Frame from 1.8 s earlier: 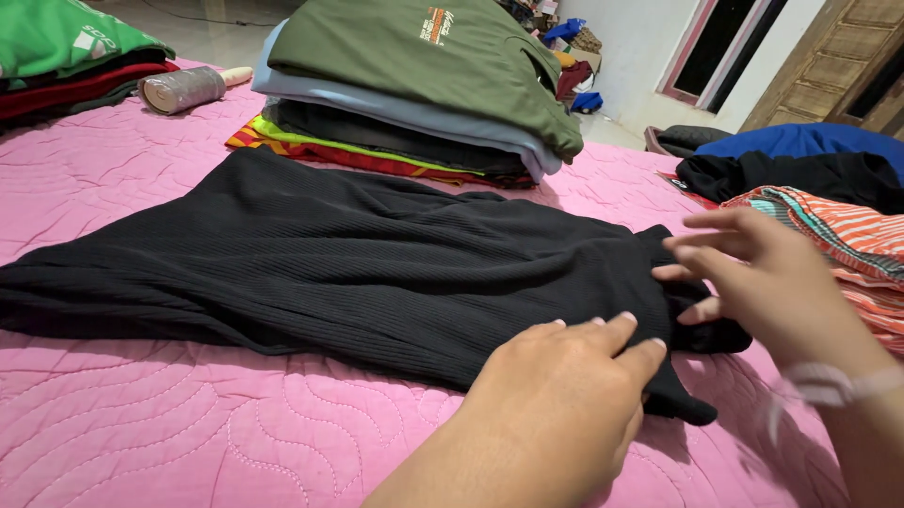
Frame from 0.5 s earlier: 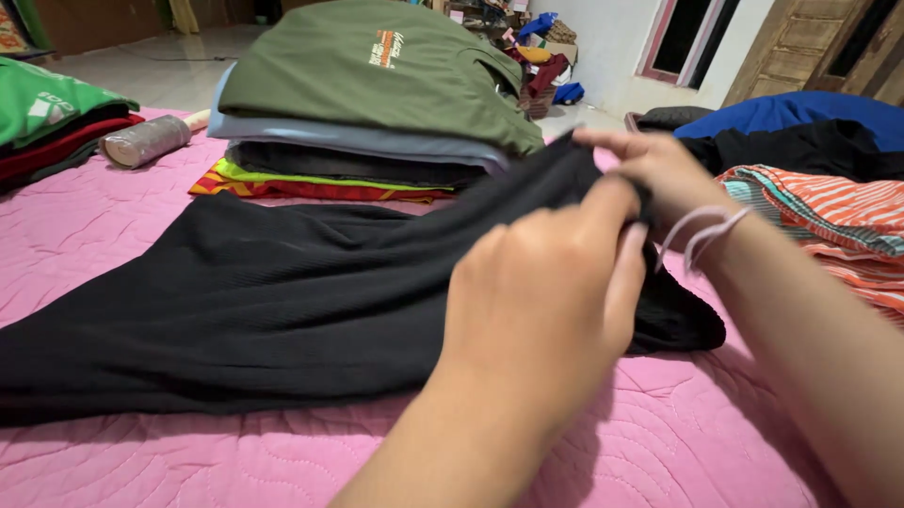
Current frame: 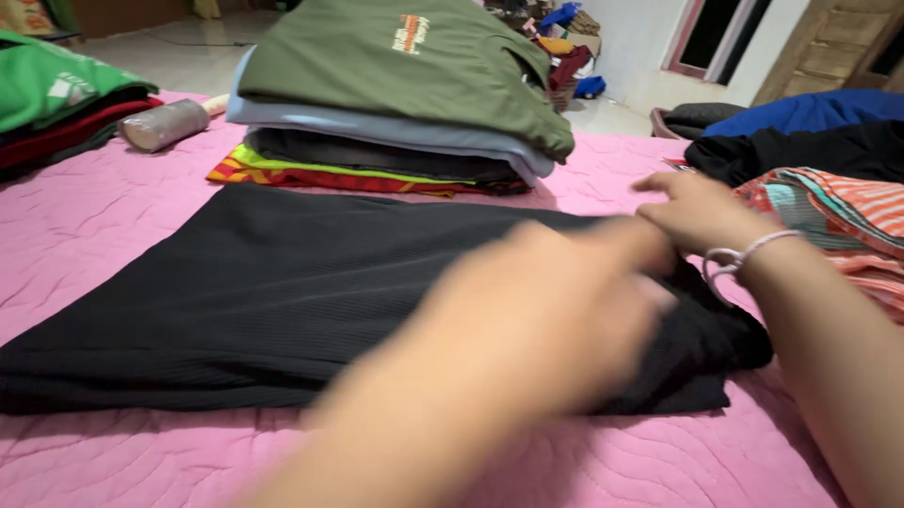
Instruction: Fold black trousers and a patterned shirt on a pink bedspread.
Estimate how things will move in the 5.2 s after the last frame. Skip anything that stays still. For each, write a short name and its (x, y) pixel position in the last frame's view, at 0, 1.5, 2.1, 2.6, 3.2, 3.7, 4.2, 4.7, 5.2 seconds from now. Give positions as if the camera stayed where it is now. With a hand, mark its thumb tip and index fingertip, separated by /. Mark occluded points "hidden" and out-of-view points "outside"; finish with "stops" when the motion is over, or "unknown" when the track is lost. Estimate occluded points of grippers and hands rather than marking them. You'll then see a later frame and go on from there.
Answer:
black ribbed trousers: (360, 296) (401, 280) (416, 269) (390, 265) (388, 275) (406, 285) (398, 282) (403, 290) (401, 291)
left hand: (639, 304)/(629, 274) (258, 152)/(258, 163) (219, 140)/(232, 166) (232, 136)/(243, 151) (235, 143)/(256, 159) (227, 140)/(247, 141) (234, 185)/(241, 184) (235, 185)/(238, 180) (236, 174)/(238, 161)
right hand: (642, 212)/(621, 191) (147, 414)/(75, 364) (186, 375)/(102, 356) (200, 381)/(121, 365) (182, 388)/(105, 370) (246, 270)/(253, 206) (254, 266)/(291, 185) (256, 266)/(290, 190) (261, 268)/(298, 203)

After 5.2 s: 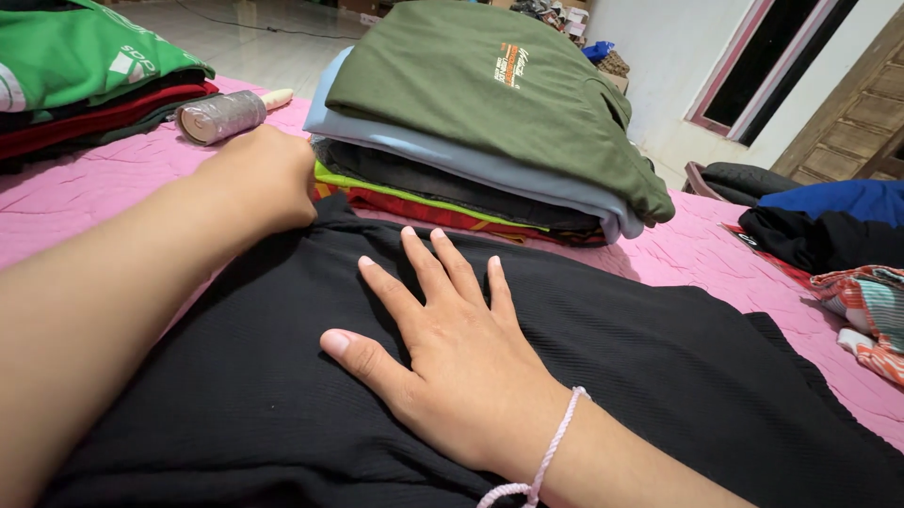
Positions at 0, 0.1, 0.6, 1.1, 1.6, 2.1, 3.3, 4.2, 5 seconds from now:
black ribbed trousers: (459, 370) (459, 370) (461, 368) (461, 368) (455, 368) (459, 367) (455, 360) (478, 355) (471, 374)
left hand: (294, 204)/(296, 190) (301, 200)/(311, 187) (323, 209)/(313, 198) (293, 176)/(308, 181) (282, 179)/(303, 188) (301, 172)/(299, 162) (335, 176)/(319, 167) (328, 364)/(331, 280) (419, 286)/(388, 214)
right hand: (334, 351)/(373, 265) (336, 350)/(374, 267) (336, 348)/(372, 277) (338, 352)/(371, 283) (345, 349)/(373, 283) (343, 351)/(369, 283) (553, 259)/(565, 242) (621, 334)/(638, 300) (458, 278)/(478, 238)

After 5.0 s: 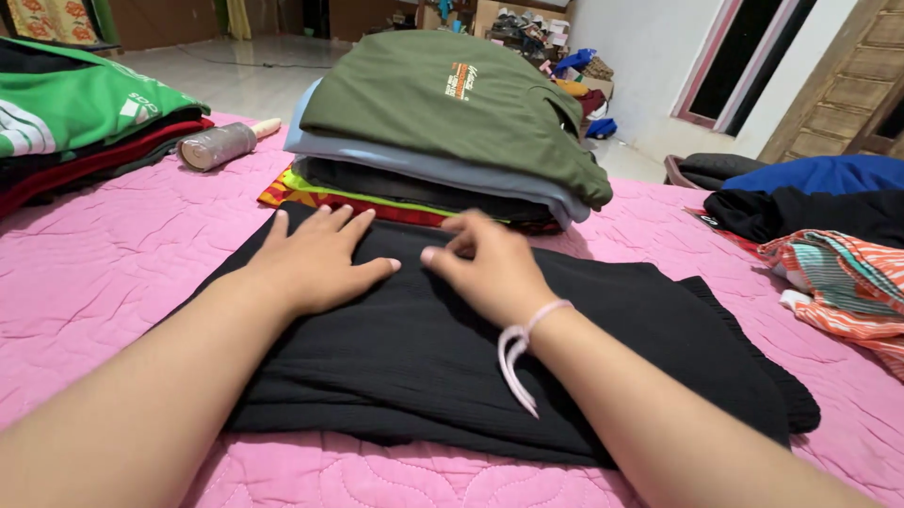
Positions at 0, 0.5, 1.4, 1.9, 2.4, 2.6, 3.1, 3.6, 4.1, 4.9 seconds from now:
black ribbed trousers: (445, 346) (432, 352) (455, 343) (472, 334) (447, 329) (451, 331) (492, 337) (633, 392) (685, 360) (674, 373)
left hand: (391, 271)/(363, 213) (393, 269)/(366, 218) (388, 265)/(370, 223) (435, 322)/(425, 245) (288, 420)/(283, 315) (232, 372)/(222, 316) (308, 230)/(333, 250) (667, 245)/(661, 250) (633, 443)/(604, 337) (526, 246)/(530, 246)
right hand: (424, 261)/(442, 226) (407, 247)/(423, 205) (471, 291)/(489, 254) (551, 302)/(576, 248) (489, 405)/(488, 320) (517, 379)/(520, 311) (564, 290)/(536, 257) (745, 293)/(707, 294) (733, 297)/(699, 265) (537, 325)/(541, 268)

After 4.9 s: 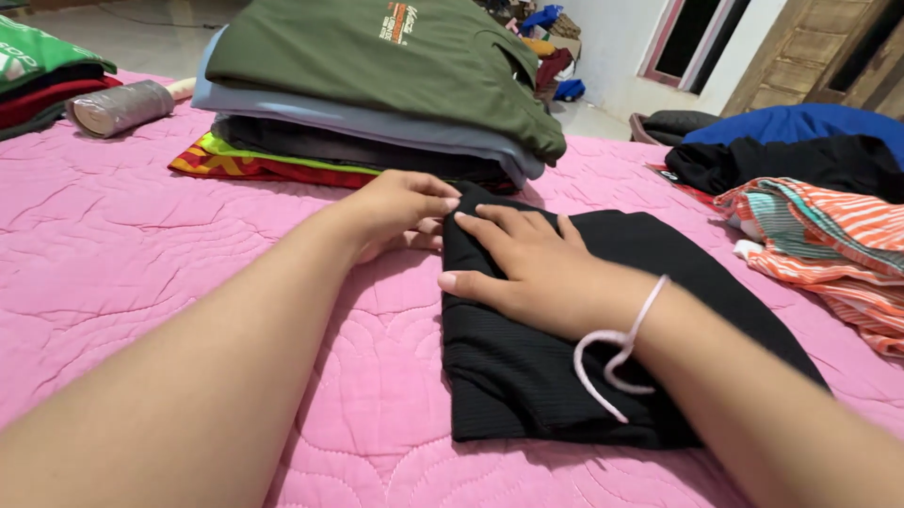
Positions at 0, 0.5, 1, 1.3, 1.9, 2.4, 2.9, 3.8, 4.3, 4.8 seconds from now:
black ribbed trousers: (600, 325) (592, 301) (582, 294) (601, 300) (575, 324) (578, 322) (569, 325) (577, 328) (578, 327) (580, 317)
left hand: (451, 202)/(456, 203) (451, 182)/(448, 185) (446, 164)/(449, 179) (459, 173)/(451, 173) (463, 173)/(465, 181) (465, 183)/(461, 186) (453, 190)/(455, 194) (430, 187)/(437, 189) (435, 170)/(441, 186) (455, 144)/(457, 165)
right hand: (453, 286)/(461, 224) (451, 410)/(456, 411) (459, 419)/(459, 410) (462, 445)/(475, 429) (504, 242)/(500, 230) (545, 266)/(551, 223) (594, 223)/(589, 227) (622, 196)/(616, 209) (630, 193)/(619, 184) (632, 195)/(623, 186)

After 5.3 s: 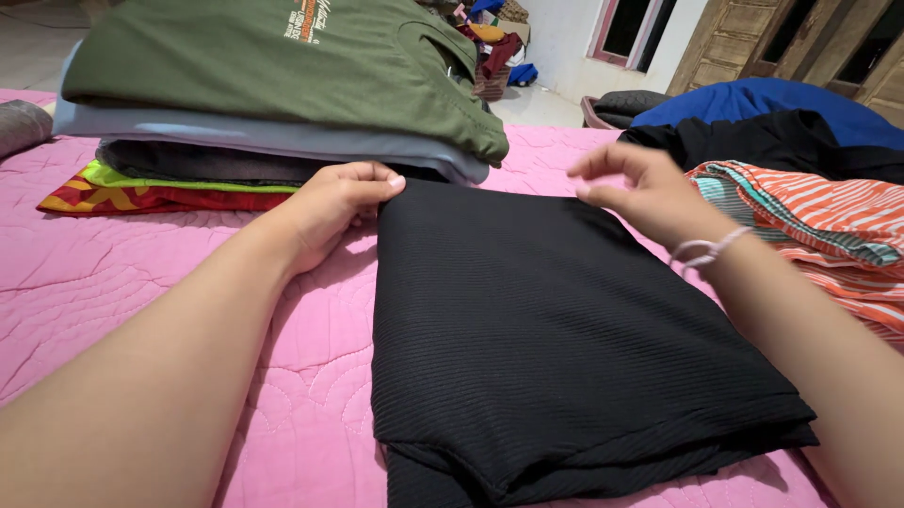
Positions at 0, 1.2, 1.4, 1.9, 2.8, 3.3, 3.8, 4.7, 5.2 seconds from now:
black ribbed trousers: (551, 332) (542, 319) (546, 333) (564, 326) (522, 315) (538, 302) outside (322, 323) (285, 363)
left hand: (398, 182)/(401, 188) (357, 223)/(361, 194) (392, 276)/(402, 200) outside/(519, 304) (459, 321)/(453, 253) (385, 227)/(387, 230) (250, 106)/(271, 94) (78, 256)/(104, 246) (145, 283)/(157, 245)
right hand: (579, 193)/(569, 180) outside/(370, 426) outside/(455, 374) (538, 499)/(464, 418) (558, 274)/(560, 234) (623, 244)/(596, 266) (584, 20)/outside (322, 389)/(297, 318) (287, 397)/(312, 376)

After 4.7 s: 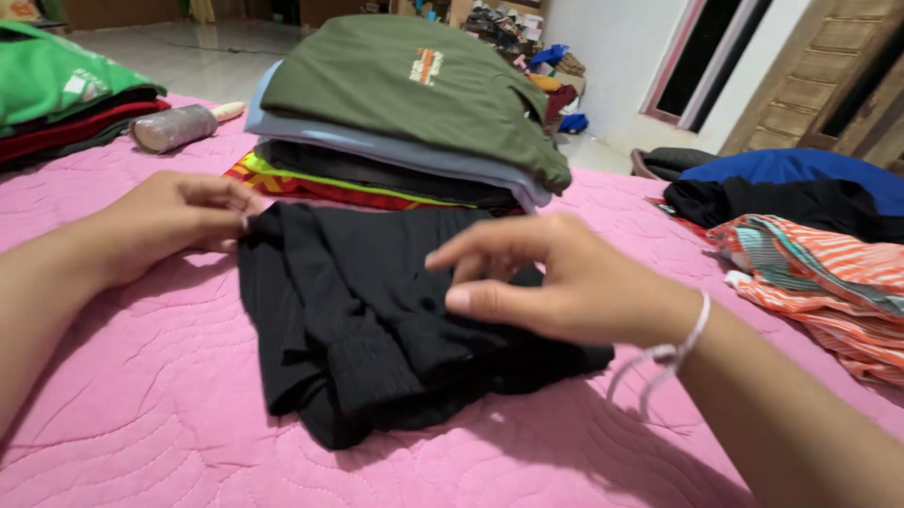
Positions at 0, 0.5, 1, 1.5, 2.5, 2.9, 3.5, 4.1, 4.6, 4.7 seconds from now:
black ribbed trousers: (403, 310) (396, 324) (407, 330) (417, 320) (418, 314) (415, 310) (443, 319) (434, 319) (436, 317) (444, 311)
left hand: (243, 227)/(258, 222) (295, 252)/(304, 225) (285, 231)/(288, 210) (278, 231)/(281, 218) (308, 244)/(318, 241) (300, 199)/(313, 194) (458, 178)/(442, 161) (485, 158)/(476, 158) (459, 188)/(441, 200) (451, 164)/(439, 180)
right hand: (457, 326)/(432, 282) (418, 337)/(430, 329) (479, 257)/(471, 238) (521, 247)/(511, 243) (498, 242)/(487, 222) (503, 235)/(511, 216) (506, 222)/(499, 199) (497, 226)/(493, 210) (511, 220)/(502, 202) (512, 219)/(508, 204)

